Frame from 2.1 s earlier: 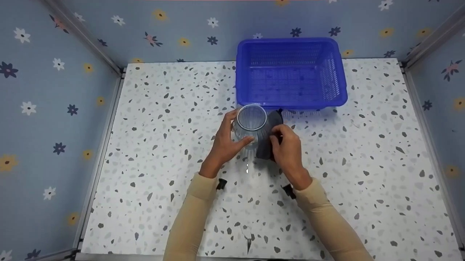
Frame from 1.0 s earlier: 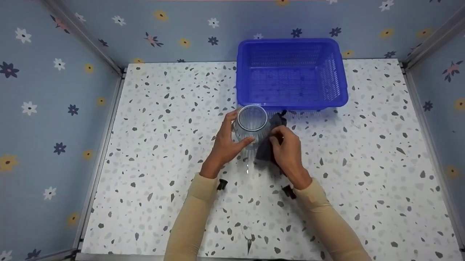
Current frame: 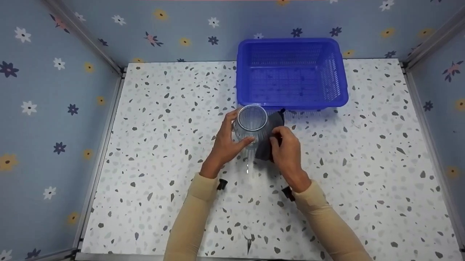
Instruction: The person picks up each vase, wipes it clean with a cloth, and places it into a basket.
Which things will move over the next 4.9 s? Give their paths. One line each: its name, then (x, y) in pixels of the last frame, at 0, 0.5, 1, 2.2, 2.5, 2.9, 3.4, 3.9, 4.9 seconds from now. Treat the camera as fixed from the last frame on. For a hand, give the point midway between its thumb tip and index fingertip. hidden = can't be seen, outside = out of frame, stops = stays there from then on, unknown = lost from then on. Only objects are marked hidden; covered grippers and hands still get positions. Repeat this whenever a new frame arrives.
right hand: (267, 131) (262, 137) (266, 132) (264, 135) (263, 137) (264, 134) (266, 122) (267, 124) (262, 136)

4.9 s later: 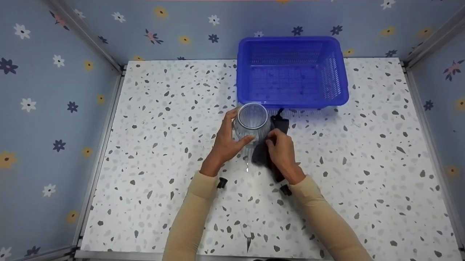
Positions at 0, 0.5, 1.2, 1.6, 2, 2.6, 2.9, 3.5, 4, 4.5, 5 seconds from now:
dark grey cloth: (269, 142) (270, 137) (271, 131) (270, 135) (269, 142) (270, 139) (271, 134) (271, 131) (271, 135) (269, 142) (269, 139)
right hand: (263, 135) (268, 128) (266, 122) (267, 127) (263, 136) (265, 132) (267, 125) (265, 121) (267, 127) (263, 136) (265, 132)

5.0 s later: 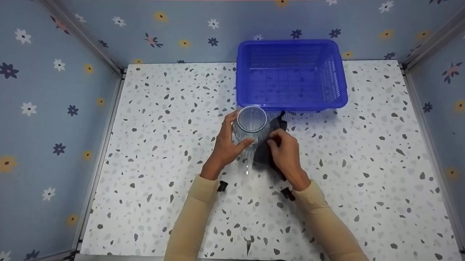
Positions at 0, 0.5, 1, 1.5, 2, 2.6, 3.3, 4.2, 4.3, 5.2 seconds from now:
dark grey cloth: (269, 142) (269, 133) (270, 137) (269, 145) (269, 144) (270, 133) (270, 132) (269, 144) (268, 144) (270, 132)
right hand: (264, 135) (264, 124) (266, 130) (263, 137) (262, 137) (266, 124) (264, 124) (262, 137) (262, 137) (265, 124)

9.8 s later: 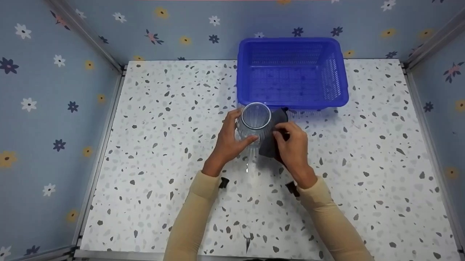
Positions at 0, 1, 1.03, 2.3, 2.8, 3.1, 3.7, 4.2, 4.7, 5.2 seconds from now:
dark grey cloth: (274, 134) (272, 144) (272, 144) (273, 130) (273, 134) (273, 138) (272, 143) (273, 135) stops
right hand: (269, 126) (265, 135) (265, 136) (267, 121) (270, 125) (269, 130) (265, 135) (270, 128) (269, 121) (269, 124)

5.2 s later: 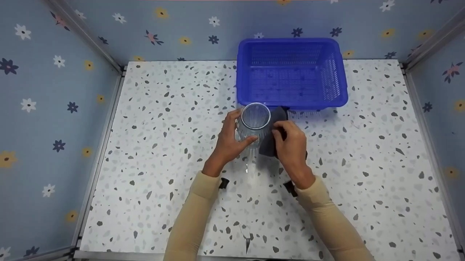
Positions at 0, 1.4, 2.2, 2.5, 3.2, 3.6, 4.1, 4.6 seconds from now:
dark grey cloth: (273, 132) (272, 138) (273, 130) (273, 131) (272, 141) (271, 143) (273, 135) (273, 130)
right hand: (269, 124) (268, 130) (268, 121) (268, 122) (266, 134) (265, 136) (269, 127) (267, 121)

